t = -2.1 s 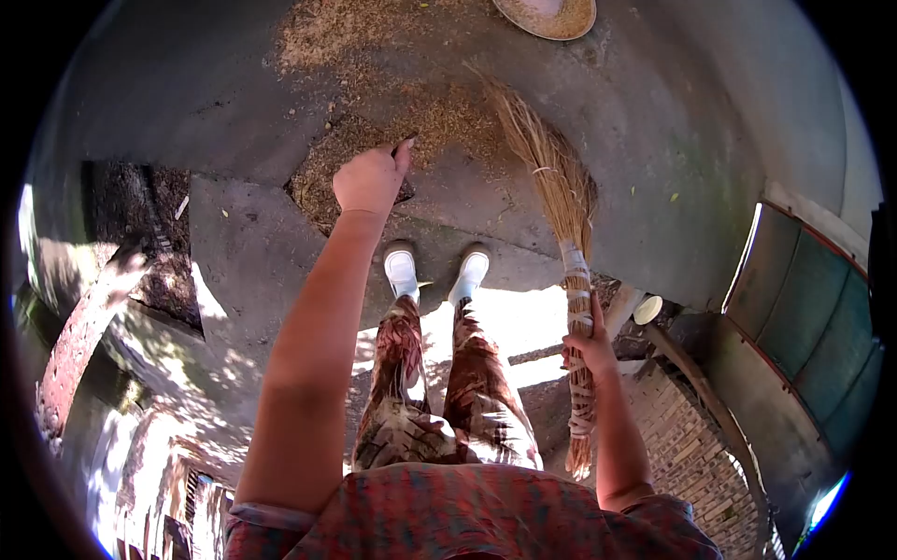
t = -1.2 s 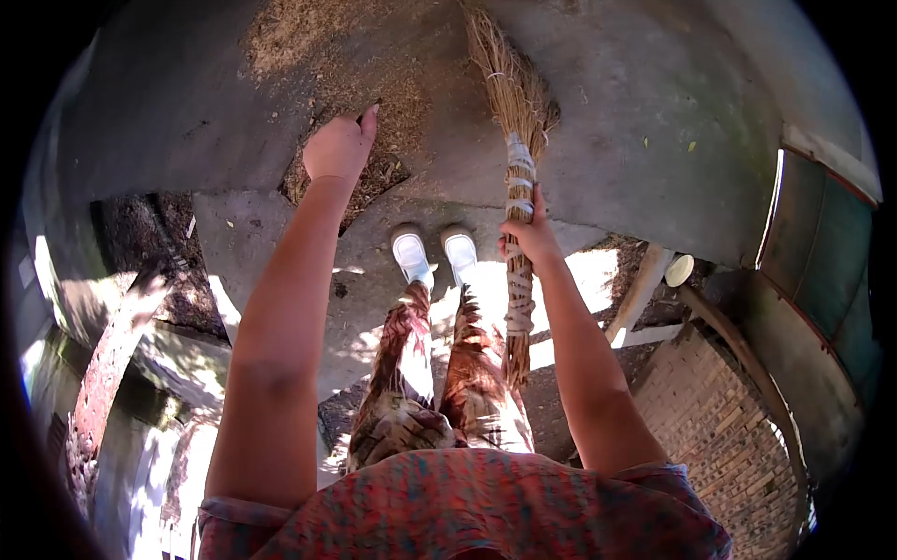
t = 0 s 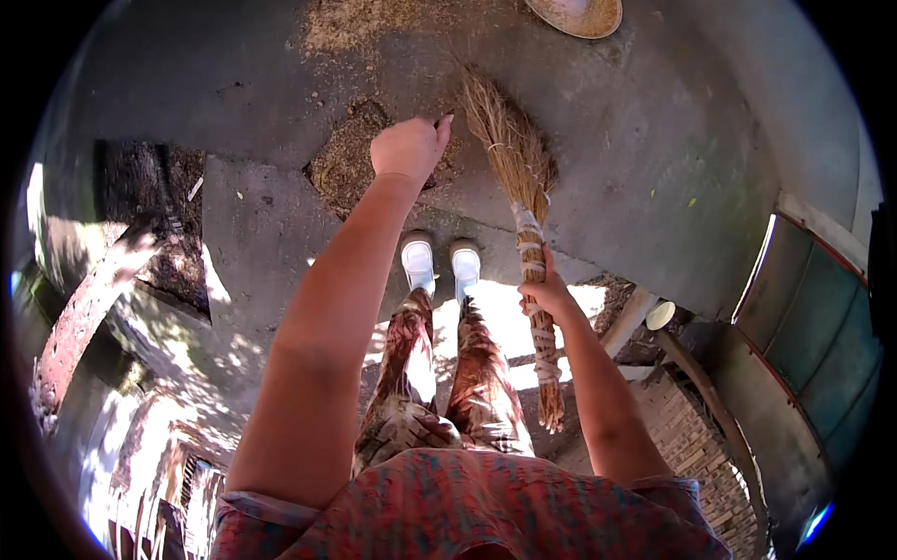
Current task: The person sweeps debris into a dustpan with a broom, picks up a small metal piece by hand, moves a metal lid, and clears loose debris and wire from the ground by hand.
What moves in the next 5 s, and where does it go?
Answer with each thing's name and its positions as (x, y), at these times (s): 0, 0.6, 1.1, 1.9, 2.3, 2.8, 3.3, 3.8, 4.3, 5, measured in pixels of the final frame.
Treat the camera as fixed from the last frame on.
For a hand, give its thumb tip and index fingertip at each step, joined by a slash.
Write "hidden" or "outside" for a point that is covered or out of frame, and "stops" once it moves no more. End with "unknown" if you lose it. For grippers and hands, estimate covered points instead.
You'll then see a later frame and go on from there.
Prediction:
straw broom with white-wrapped handle: (527, 224) (482, 305) (515, 252) (336, 269) (288, 224) (240, 254) (307, 320) (522, 378) (403, 383) (352, 395)
long-handled metal dustpan: (364, 160) (370, 220) (337, 271) (255, 364) (238, 358) (227, 371) (255, 387) (255, 400) (262, 367) (248, 399)
left hand: (449, 123)/(421, 149) (372, 208)/(352, 223) (275, 343)/(276, 372) (259, 440)/(265, 458) (252, 453)/(260, 469) (250, 461)/(262, 476) (258, 468)/(272, 482) (234, 482)/(251, 496) (212, 445)/(222, 462) (212, 452)/(222, 466)
right hand: (521, 290)/(549, 250) (500, 394)/(515, 338) (505, 307)/(535, 264) (346, 319)/(362, 271) (295, 264)/(310, 216) (256, 293)/(257, 241) (340, 379)/(350, 339) (519, 395)/(517, 396) (389, 403)/(401, 392) (354, 436)/(372, 409)

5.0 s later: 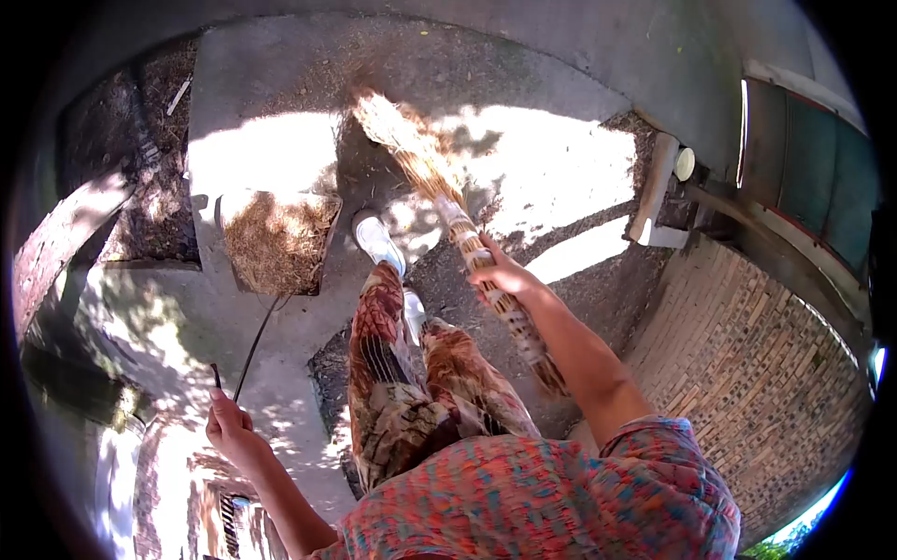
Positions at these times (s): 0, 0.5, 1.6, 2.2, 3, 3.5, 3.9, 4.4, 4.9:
straw broom with white-wrapped handle: (453, 217) (434, 195) (412, 183) (313, 232) (471, 288) (412, 331) (389, 386) (308, 421) (318, 432)
long-handled metal dustpan: (278, 244) (292, 340) (247, 390) (229, 398) (304, 459) (322, 430) (311, 462) (302, 477) (302, 484)
left hand: (207, 390)/(234, 425) (245, 482)/(272, 493) (256, 486)/(278, 496) (246, 493)/(266, 502) (301, 530)/(319, 534) (317, 509)/(334, 515) (321, 518)/(336, 522) (322, 520)/(336, 525) (326, 527)/(339, 530)
right hand: (473, 283)/(483, 241) (425, 231)/(450, 191) (410, 210)/(427, 176) (346, 287)/(349, 223) (468, 329)/(493, 293) (415, 368)/(434, 334) (407, 417)/(415, 380) (335, 443)/(325, 412) (335, 452)/(333, 425)

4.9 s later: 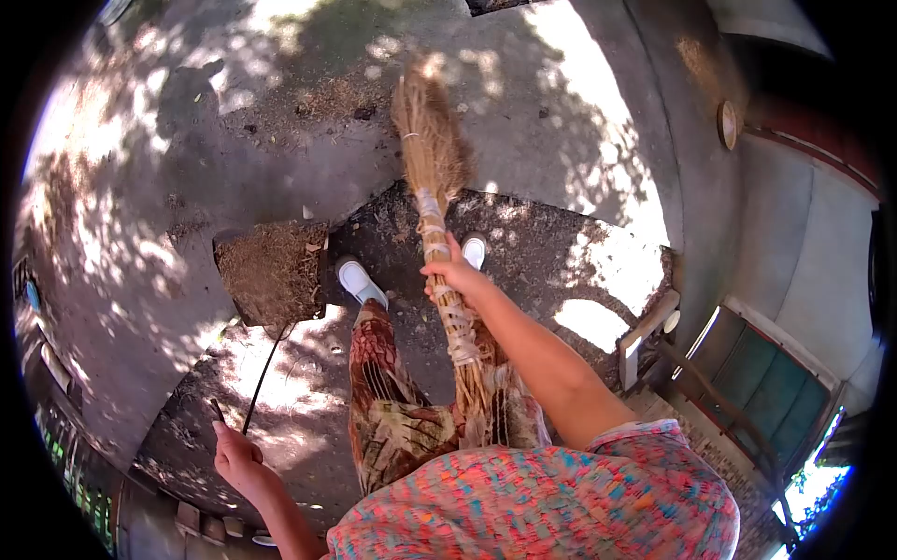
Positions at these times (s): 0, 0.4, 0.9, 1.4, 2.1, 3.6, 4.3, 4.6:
straw broom with white-wrapped handle: (430, 221) (454, 149) (208, 238) (439, 14) outside hidden (136, 134) (142, 173)
long-handled metal dustpan: (275, 273) (233, 299) (210, 309) (160, 270) (82, 155) (95, 204) (212, 112) (231, 100)
left hand: (211, 425)/(240, 456) (202, 439)/(232, 465) (208, 439)/(234, 465) (161, 412)/(175, 429) (43, 341)/(53, 364) (71, 268)/(63, 244) (278, 21)/outside outside
right hand: (424, 271)/(449, 238) (464, 219)/(491, 177) (227, 273)/(239, 221) (429, 27)/(434, 34) outside unknown

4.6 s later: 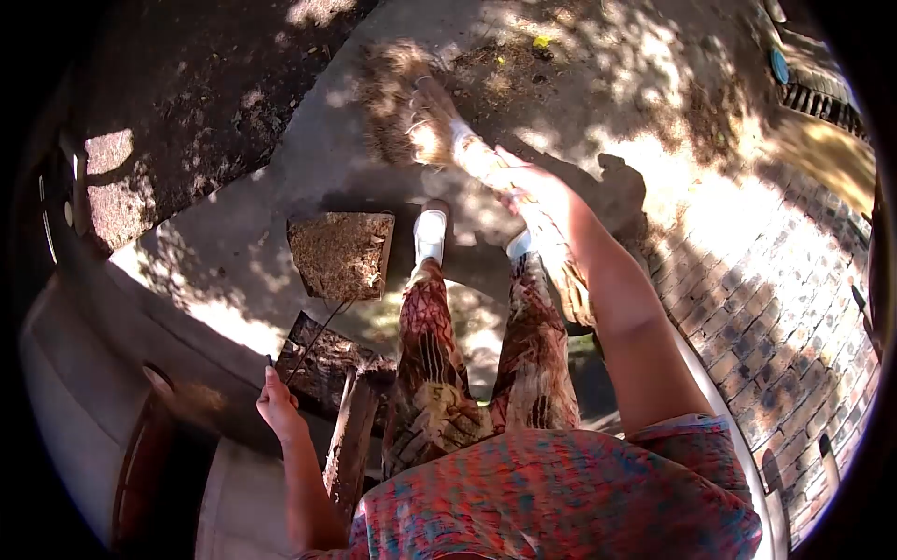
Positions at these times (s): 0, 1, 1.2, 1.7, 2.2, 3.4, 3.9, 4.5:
straw broom with white-wrapped handle: (474, 157) (674, 178) (659, 207) (695, 207) (692, 297) (698, 262) (685, 277) (692, 224)
long-handled metal dustpan: (341, 255) (385, 176) (399, 169) (424, 161) (442, 159) hidden hidden hidden
left hand: (267, 367)/(277, 402) (305, 267)/(306, 307) (322, 225)/(322, 268) (377, 148)/(358, 193) (441, 88)/(418, 130) (708, 323)/(678, 286) (716, 292)/(692, 255) (722, 225)/(704, 203)
right hand: (494, 181)/(501, 153) (678, 201)/(682, 169) (666, 250)/(670, 204) (694, 233)/(703, 203) (693, 358)/(689, 334) (685, 267)/(674, 287) (688, 259)/(665, 264) (688, 200)/(659, 216)

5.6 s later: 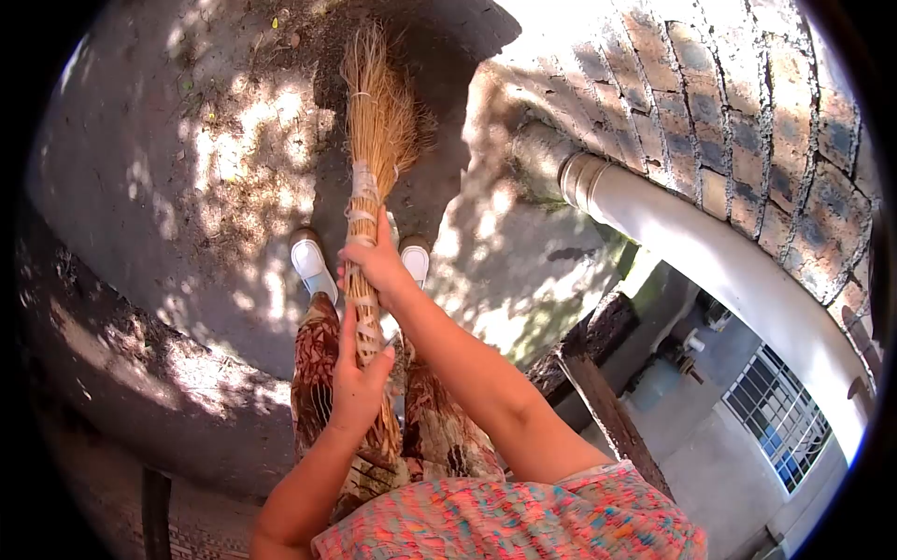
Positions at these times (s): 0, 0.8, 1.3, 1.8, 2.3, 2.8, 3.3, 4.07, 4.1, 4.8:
straw broom with white-wrapped handle: (364, 196) (384, 198) (258, 226) (311, 184) (389, 206) (284, 180) (273, 55) (318, 60) (324, 43) (314, 40)
left hand: (387, 353)/(352, 306) (391, 382)/(362, 326) (301, 387)/(262, 346) (282, 282)/(271, 254) (351, 327)/(343, 279) (305, 396)/(280, 336) (218, 120)/(225, 109) (390, 188)/(333, 156) (401, 189)/(333, 148) (366, 114)/(321, 115)
right hand: (346, 252)/(386, 210) (370, 282)/(420, 236) (250, 290)/(291, 239) (291, 207)/(342, 182) (369, 234)/(422, 214) (274, 268)/(336, 209) (265, 69)/(309, 56) (319, 115)/(362, 75) (319, 107)/(363, 68) (312, 90)/(347, 50)

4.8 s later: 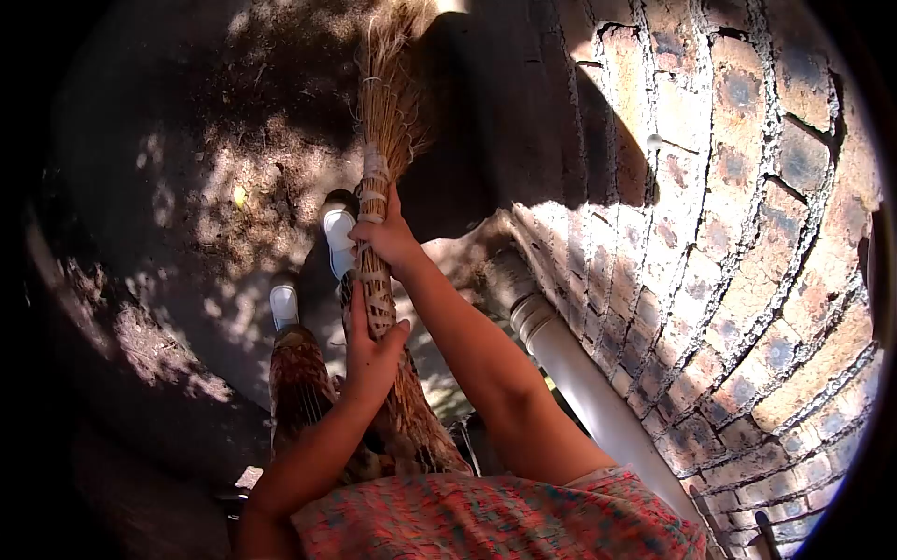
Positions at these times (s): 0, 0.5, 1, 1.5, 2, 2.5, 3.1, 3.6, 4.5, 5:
straw broom with white-wrapped handle: (374, 189) (370, 178) (414, 195) (414, 254) (369, 279) (319, 262) (326, 271) (400, 164) (459, 308) (477, 335)
left hand: (404, 323)/(365, 283) (450, 352)/(395, 305) (468, 382)/(413, 331) (442, 410)/(398, 364) (398, 440)/(357, 395) (363, 417)/(321, 371) (370, 419)/(331, 375) (428, 248)/(402, 219) (479, 408)/(449, 380) (487, 433)/(460, 409)
right hand: (357, 234)/(394, 187) (373, 246)/(404, 182) (408, 269)/(446, 208) (406, 317)/(446, 261) (364, 338)/(405, 284) (318, 312)/(358, 249) (319, 319)/(363, 249) (394, 160)/(411, 119) (444, 344)/(473, 299) (465, 378)/(491, 337)

